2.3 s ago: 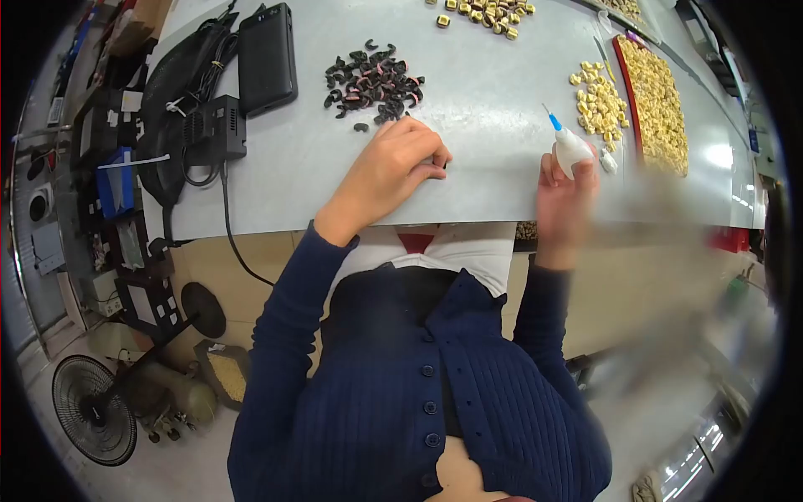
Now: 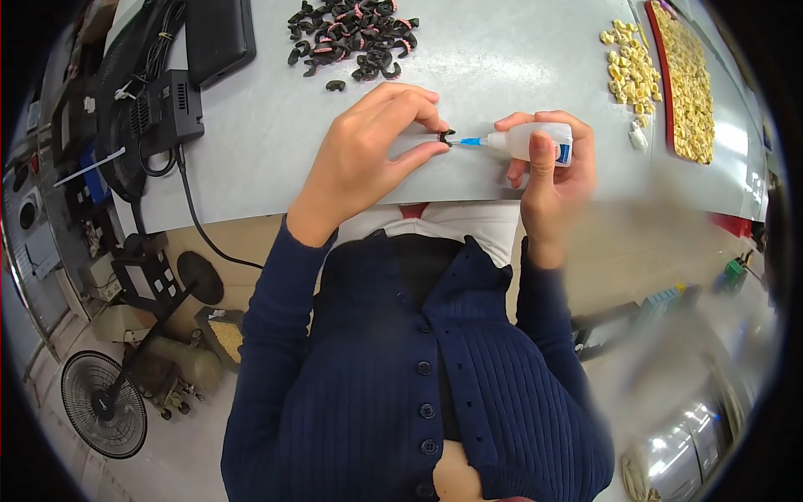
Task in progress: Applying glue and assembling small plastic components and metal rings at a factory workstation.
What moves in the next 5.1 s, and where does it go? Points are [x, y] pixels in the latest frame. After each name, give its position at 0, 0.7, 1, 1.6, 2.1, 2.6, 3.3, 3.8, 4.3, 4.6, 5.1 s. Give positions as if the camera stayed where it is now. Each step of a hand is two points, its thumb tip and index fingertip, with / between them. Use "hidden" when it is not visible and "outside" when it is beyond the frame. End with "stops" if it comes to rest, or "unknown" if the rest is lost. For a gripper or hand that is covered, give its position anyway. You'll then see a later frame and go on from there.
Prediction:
glue bottle with blue nozzle: [529, 142] [553, 146] [554, 145] [552, 143] [560, 146] [546, 160] [507, 168] [505, 165] [505, 167] [504, 167] [541, 165]
black C-shaped plastic piece: [335, 85] [335, 85] [351, 100] [420, 143] [420, 160] [420, 175] [419, 169] stops
right hand: [531, 129]/[540, 117] [563, 132]/[565, 120] [566, 130]/[567, 120] [571, 130]/[563, 117] [581, 134]/[573, 119] [569, 145]/[560, 129] [501, 155]/[516, 139] [498, 153]/[512, 137] [497, 155]/[511, 140] [496, 154]/[508, 139] [558, 149]/[553, 137]

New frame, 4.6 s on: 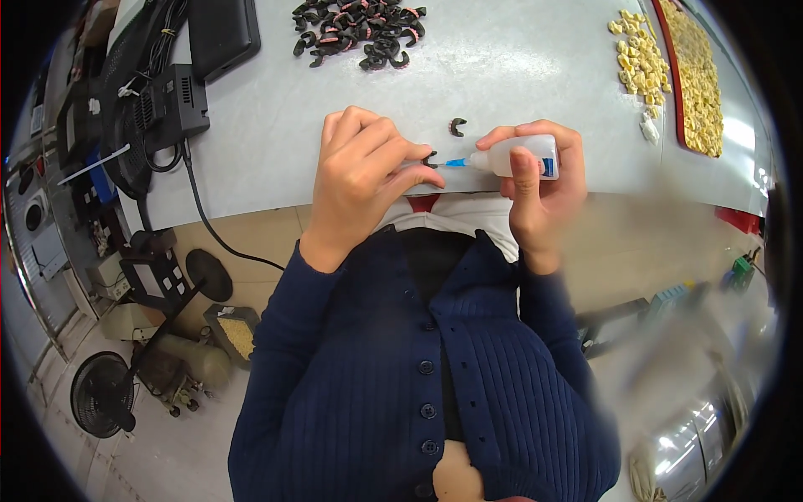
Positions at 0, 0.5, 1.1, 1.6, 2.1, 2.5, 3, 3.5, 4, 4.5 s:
glue bottle with blue nozzle: [517, 157] [556, 156] [555, 156] [521, 158] [541, 158] [549, 158] [549, 158] [531, 147] [488, 138] [480, 135]
black C-shaped plastic piece: hidden hidden [377, 62] [364, 85] [354, 91] [351, 106] [372, 125] [392, 144] [396, 141] [398, 139]
black C-shaped plastic piece: hidden hidden [386, 58] [375, 82] [364, 84] [374, 95] stops
left hand: [434, 179]/[419, 155] [390, 112]/[370, 88] [378, 75]/[368, 64] [360, 97]/[354, 86] [354, 102]/[346, 93] [347, 116]/[345, 102] [366, 107]/[374, 92] [382, 156]/[382, 127] [393, 152]/[393, 133] [395, 152]/[392, 129]
right hand: [509, 144]/[521, 129] [571, 139]/[566, 126] [571, 141]/[566, 126] [510, 145]/[525, 130] [539, 142]/[547, 129] [557, 142]/[557, 128] [559, 141]/[558, 126] [534, 129]/[539, 115] [477, 125]/[498, 108] [466, 124]/[490, 105]

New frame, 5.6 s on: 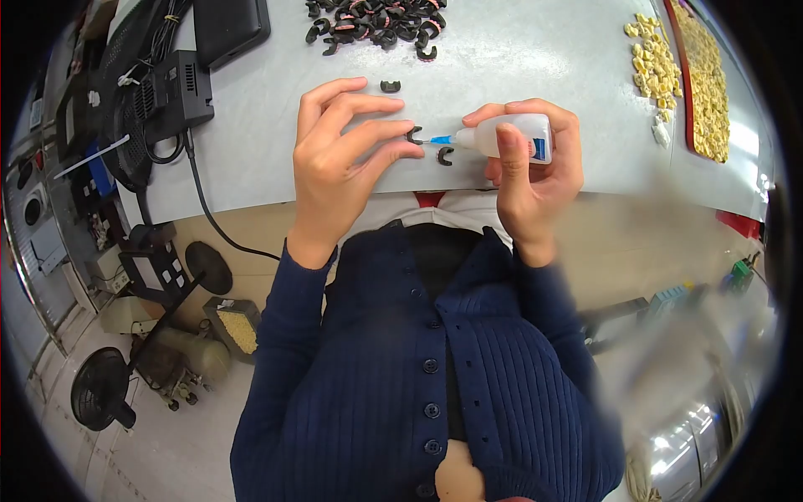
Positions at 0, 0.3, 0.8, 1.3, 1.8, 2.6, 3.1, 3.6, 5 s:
glue bottle with blue nozzle: [508, 138] [544, 137] [607, 74] stops
black C-shaped plastic piece: [414, 134] [415, 135] [412, 134] [412, 133] [407, 147] [398, 149] [414, 169] [441, 172] [529, 226]
small gold metal ring: hidden hidden hidden [640, 80] [475, 154] [408, 148] [425, 171] [447, 178] [542, 229]
left hand: [408, 149]/[407, 125] [407, 146]/[407, 125] [405, 146]/[404, 126] [403, 143]/[404, 125] [404, 159]/[403, 133] [404, 164]/[391, 135] [417, 174]/[413, 153] [428, 172]/[449, 154] [498, 195]/[543, 208]
right hand: [492, 123]/[514, 106] [544, 125]/[556, 106] [586, 81]/[617, 66] [641, 86]/[651, 85] [486, 164]/[498, 143] [425, 160]/[423, 137] [435, 182]/[432, 143] [458, 196]/[469, 148] [532, 223]/[526, 213]

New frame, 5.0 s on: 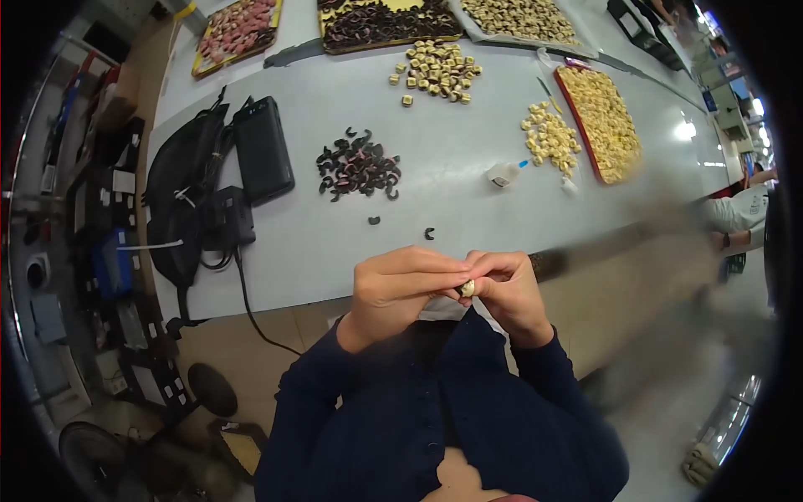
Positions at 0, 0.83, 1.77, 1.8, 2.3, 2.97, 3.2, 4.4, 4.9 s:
black C-shaped plastic piece: [460, 290] [453, 282] [443, 287] [444, 287] [443, 302] [452, 319] [452, 323] hidden hidden
small gold metal ring: [468, 289] [465, 286] [453, 293] [452, 293] [454, 306] [465, 323] [465, 327] [453, 315] [505, 267]
left hand: [438, 278]/[460, 274] [437, 275]/[456, 273] [427, 285]/[444, 274] [428, 286]/[444, 275] [428, 294]/[441, 291] [441, 312]/[455, 308] [441, 316]/[455, 312] [433, 314]/[453, 303] [407, 294]/[416, 281]
right hand: [462, 288]/[457, 283] [459, 279]/[451, 280] [454, 290]/[448, 293] [455, 291]/[449, 294] [457, 303]/[449, 305] [465, 318]/[454, 316] [467, 324]/[455, 321] [453, 317]/[439, 305] [495, 271]/[492, 252]

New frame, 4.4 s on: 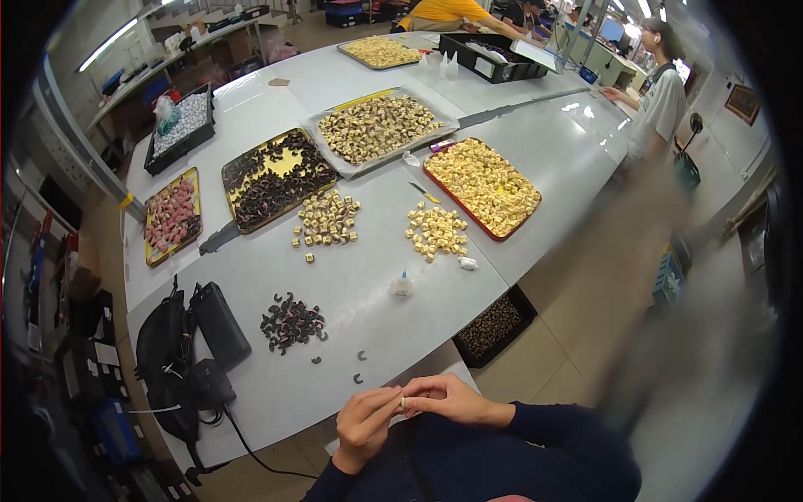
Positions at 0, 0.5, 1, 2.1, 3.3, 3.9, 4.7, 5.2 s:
small gold metal ring: [403, 402] [432, 349] [437, 343] [443, 332] [332, 305] stops
small gold metal ring: hidden hidden hidden hidden hidden [434, 258] [377, 352] [380, 350]
left hand: [393, 406]/[400, 393] [366, 399]/[367, 386] [344, 387]/[345, 376] [337, 383]/[340, 372] [361, 387]/[347, 356] [359, 384]/[342, 357] [358, 376]/[334, 354] [364, 372]/[339, 350]
right hand: [408, 404]/[395, 398] [431, 355]/[424, 341] [436, 344]/[427, 339] [438, 340]/[431, 326] [443, 310]/[439, 291] [431, 262]/[437, 254] [382, 353]/[373, 339] [383, 351]/[377, 342]

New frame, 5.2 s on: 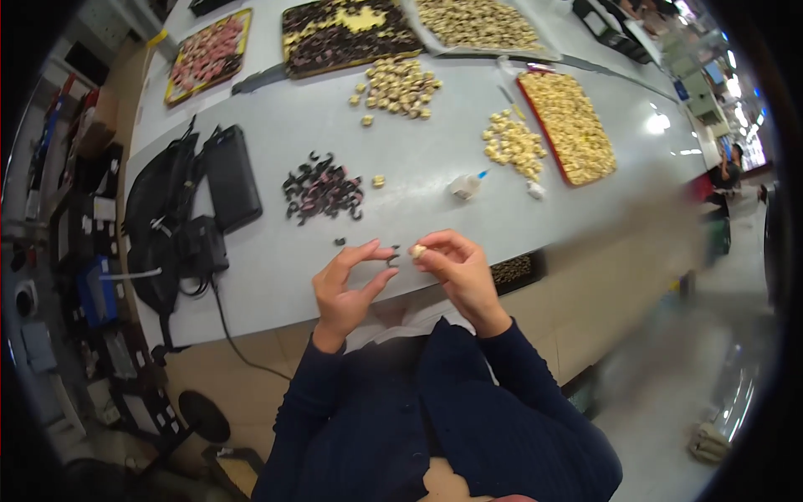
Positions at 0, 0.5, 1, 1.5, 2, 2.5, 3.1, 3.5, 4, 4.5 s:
black C-shaped plastic piece: [391, 261] [396, 265] [384, 268] [381, 266] [377, 277] [395, 313] [399, 311] [403, 307] [403, 300] [405, 315]
small gold metal ring: [418, 252] [405, 264] [391, 268] [389, 268] [387, 279] [402, 313] [404, 315] [408, 311] [410, 303] [411, 316]
left hand: [390, 273]/[374, 239] [396, 275]/[380, 241] [380, 275]/[377, 259] [376, 269]/[382, 255] [375, 276]/[381, 269] [394, 305]/[397, 306] [405, 309]/[402, 304] [402, 304]/[402, 299] [407, 302]/[399, 293] [405, 309]/[404, 308]
right hand: [422, 255]/[418, 243] [411, 264]/[406, 256] [399, 269]/[392, 264] [396, 269]/[391, 269] [395, 281]/[390, 280] [408, 318]/[403, 313] [411, 313]/[405, 308] [416, 312]/[407, 305] [421, 304]/[410, 301] [420, 317]/[415, 315]

